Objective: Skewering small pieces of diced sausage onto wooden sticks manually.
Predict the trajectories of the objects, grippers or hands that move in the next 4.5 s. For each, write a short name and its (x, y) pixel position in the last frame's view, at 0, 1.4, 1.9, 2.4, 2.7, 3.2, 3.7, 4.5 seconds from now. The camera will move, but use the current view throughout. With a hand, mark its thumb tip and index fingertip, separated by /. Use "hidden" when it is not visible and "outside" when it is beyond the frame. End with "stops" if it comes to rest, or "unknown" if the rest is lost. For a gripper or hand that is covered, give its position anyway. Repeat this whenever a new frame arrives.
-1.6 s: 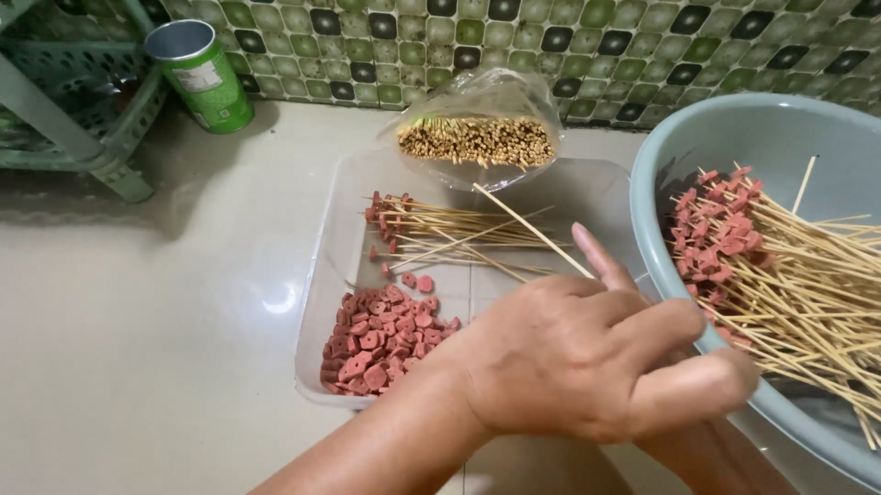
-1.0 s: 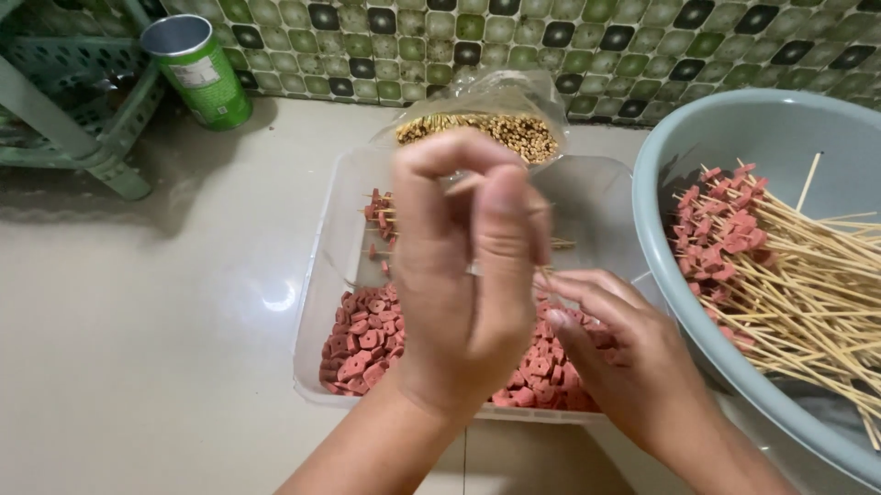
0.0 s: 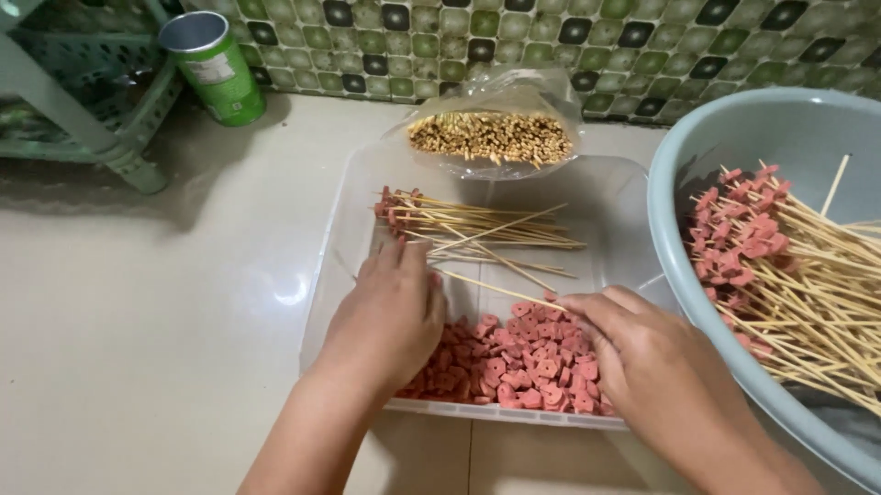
left hand: (434, 282)/(421, 247) (406, 255)/(398, 242) (418, 287)/(411, 271) (427, 301)/(432, 297) (428, 304)/(428, 292) (459, 330)/(439, 303) (464, 328)/(467, 312) (430, 249)/(438, 228)
right hand: (599, 339)/(567, 307) (593, 333)/(560, 301) (592, 335)/(560, 304) (590, 333)/(558, 304) (590, 333)/(558, 302) (588, 333)/(555, 303) (587, 335)/(557, 308) (597, 340)/(548, 291)

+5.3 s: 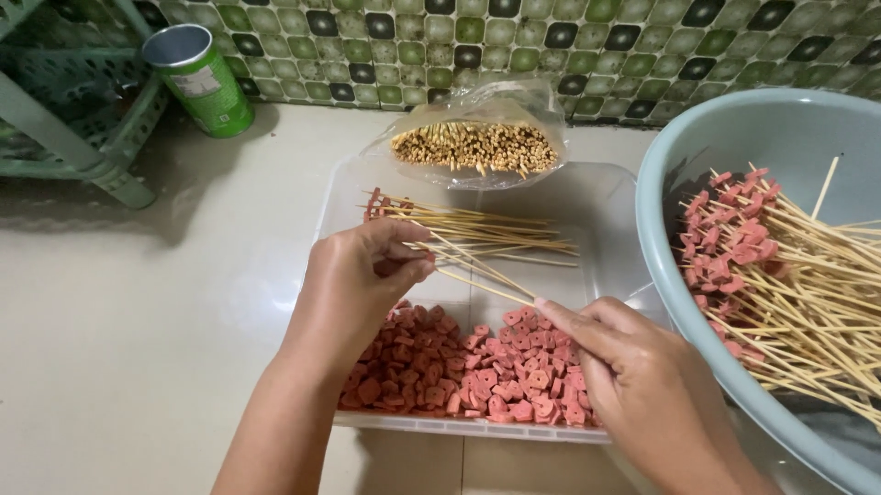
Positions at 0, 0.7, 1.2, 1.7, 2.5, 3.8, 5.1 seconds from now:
thin wooden skewer: (501, 293) (497, 291) (498, 299) (482, 230) hidden hidden hidden
left hand: (427, 269)/(428, 237) (431, 270)/(429, 248) (445, 284)/(457, 279) (423, 205)/(426, 203) (499, 198)/(481, 214) (567, 192)/(553, 179) (466, 337)/(468, 344)
right hand: (585, 351)/(537, 307) (586, 351)/(536, 306) (588, 351)/(542, 309) (580, 340)/(560, 294) (583, 342)/(567, 305) (588, 348)/(564, 296) (587, 338)/(552, 330)

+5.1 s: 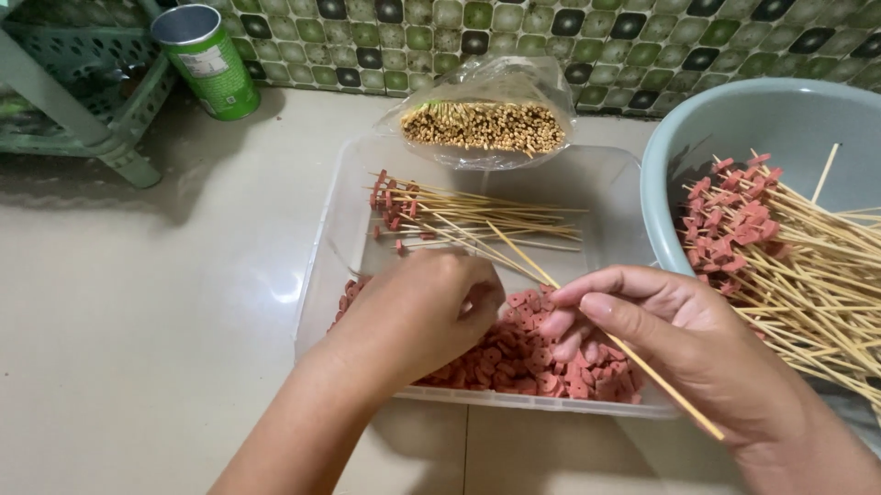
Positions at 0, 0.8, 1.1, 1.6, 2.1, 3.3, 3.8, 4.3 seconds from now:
thin wooden skewer: (581, 308) (520, 283) (499, 288) (510, 287) (505, 275) (509, 273) (519, 277) (506, 277)
small pink sausage slice: hidden hidden hidden hidden (422, 229) (427, 223) (452, 231) hidden
left hand: (476, 306)/(477, 314) (478, 334)/(494, 322) (473, 329)/(484, 321) (476, 317)/(488, 296) (431, 235)/(429, 208) (431, 233)/(424, 209) (456, 245)/(454, 209) (441, 257)/(449, 238)
right hand: (594, 309)/(559, 303) (574, 325)/(537, 290) (565, 328)/(526, 302) (570, 327)/(533, 294) (579, 331)/(533, 283) (588, 335)/(532, 280) stops

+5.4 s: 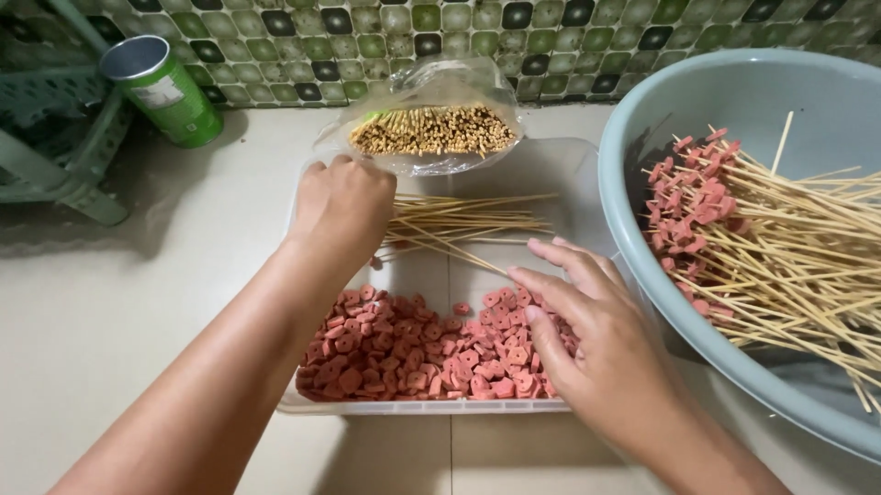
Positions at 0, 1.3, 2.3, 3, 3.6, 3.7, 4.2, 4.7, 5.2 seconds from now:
thin wooden skewer: hidden hidden hidden (545, 210) (535, 239) (530, 238) (528, 245) stops
left hand: (378, 204)/(364, 202) (440, 149)/(449, 134) (493, 143)/(480, 152) (636, 413)/(617, 389) (439, 242)/(427, 247) (436, 235)/(427, 238) (474, 319)/(456, 289) (467, 327)/(474, 324) (446, 335)/(461, 336)
right hand: (533, 315)/(511, 273) (534, 321)/(514, 286) (541, 331)/(510, 295) (567, 258)/(529, 239) (559, 285)/(529, 258) (558, 287)/(525, 262) stops

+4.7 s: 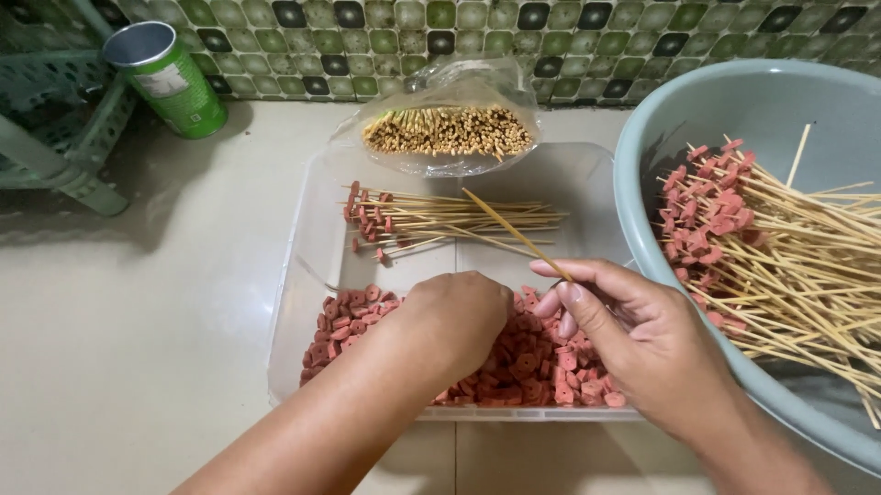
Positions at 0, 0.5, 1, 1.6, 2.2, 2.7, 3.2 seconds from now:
thin wooden skewer: (540, 253) (539, 255) (519, 256) (487, 277) (483, 278) (482, 275) (479, 283)
left hand: (474, 331)/(481, 328) (454, 338)/(468, 341) (469, 315)/(483, 285) (396, 240)/(400, 221) (409, 245)/(398, 215) (422, 244)/(410, 229) (436, 260)/(450, 253)
right hand: (571, 300)/(538, 276) (571, 302)/(538, 274) (563, 315)/(532, 266) (550, 337)/(503, 278) (549, 337)/(500, 278) (551, 336)/(502, 278) (543, 333)/(507, 287)

